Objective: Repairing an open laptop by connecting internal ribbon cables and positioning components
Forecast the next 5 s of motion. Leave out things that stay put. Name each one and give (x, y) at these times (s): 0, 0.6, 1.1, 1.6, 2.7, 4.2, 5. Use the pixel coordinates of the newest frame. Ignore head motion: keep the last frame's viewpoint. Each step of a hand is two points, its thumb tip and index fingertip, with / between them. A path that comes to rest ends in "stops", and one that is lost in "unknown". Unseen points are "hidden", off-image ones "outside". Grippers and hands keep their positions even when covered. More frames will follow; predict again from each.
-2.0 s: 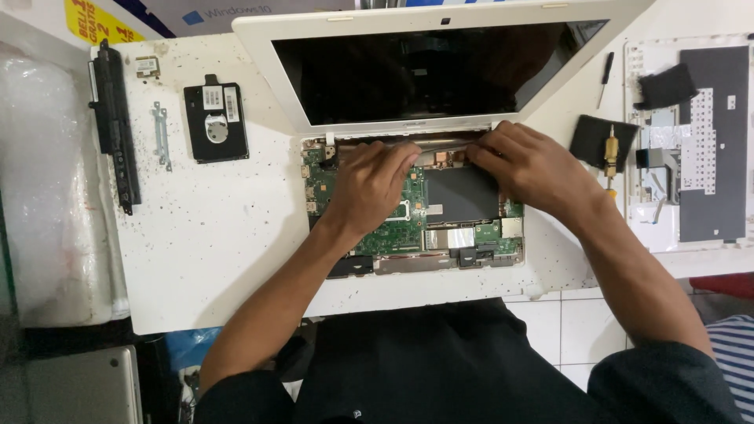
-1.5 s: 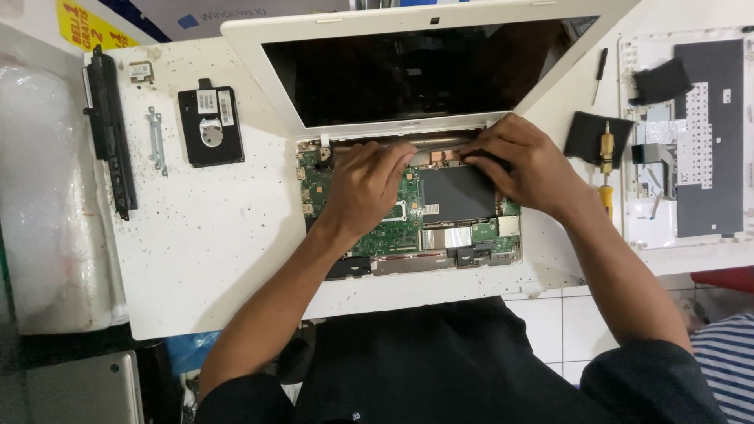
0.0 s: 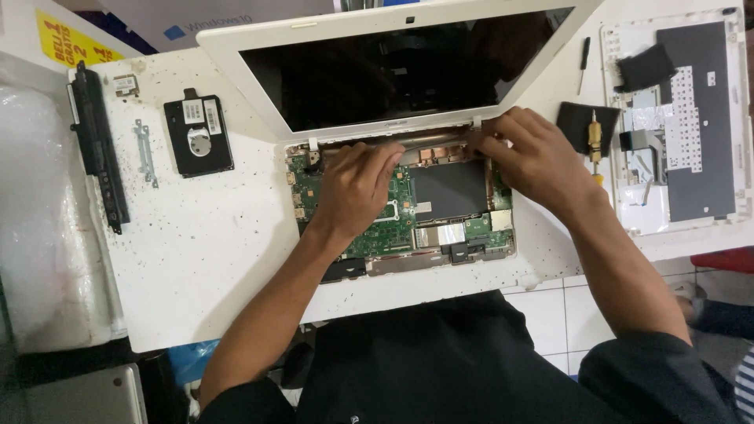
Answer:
right hand: (485, 138)/(478, 146) (478, 138)/(470, 139) (472, 151)/(470, 141) (482, 143)/(480, 137) (470, 149)/(467, 143) (482, 133)/(475, 145) (482, 141)/(482, 145)

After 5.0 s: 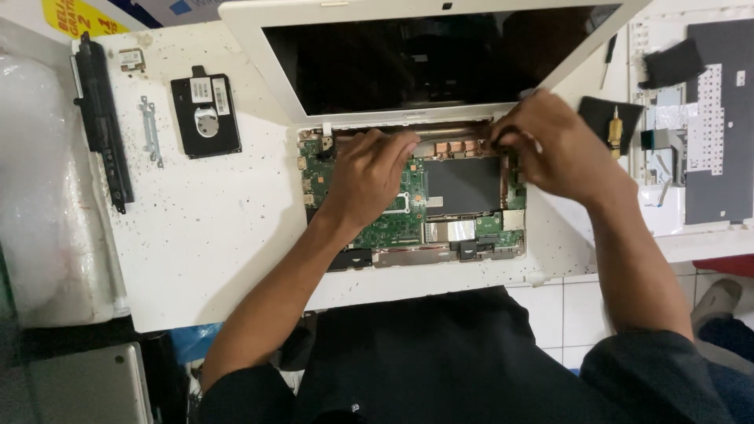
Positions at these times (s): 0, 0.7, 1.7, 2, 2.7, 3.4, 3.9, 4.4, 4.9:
left hand: (408, 148)/(413, 143) (407, 146)/(412, 143) (403, 152)/(407, 149) (401, 150)/(406, 148) (404, 152)/(407, 147) (394, 151)/(402, 146) (393, 152)/(401, 147) (395, 145)/(401, 139) (395, 145)/(403, 136)
right hand: (498, 136)/(498, 140) (507, 136)/(491, 151) (483, 147)/(478, 143) (475, 146)/(474, 142) (455, 159)/(448, 153) (477, 149)/(465, 152) (455, 149)/(444, 155) (430, 157)/(427, 150) (433, 154)/(428, 145)

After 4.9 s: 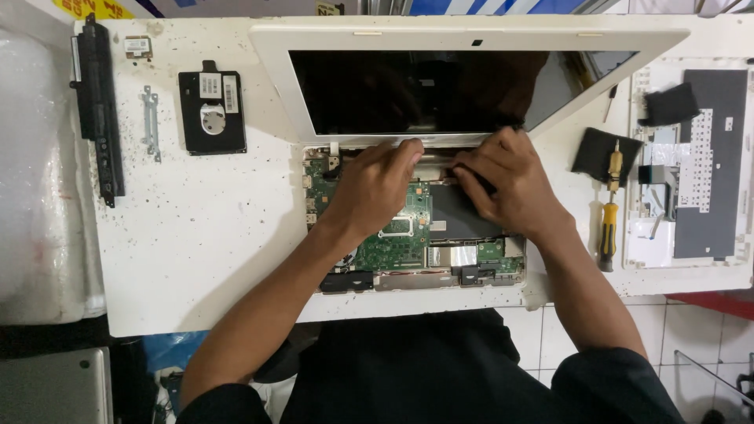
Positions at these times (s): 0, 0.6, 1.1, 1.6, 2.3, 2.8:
left hand: (413, 159)/(422, 151) (413, 162)/(421, 157) (409, 162)/(417, 158) (406, 169)/(412, 168) (412, 173)/(419, 170) (417, 173)/(427, 167)
right hand: (451, 171)/(447, 162) (452, 173)/(448, 168) (465, 174)/(454, 183) (462, 172)/(448, 182) (442, 234)/(442, 225) (449, 241)/(445, 232)

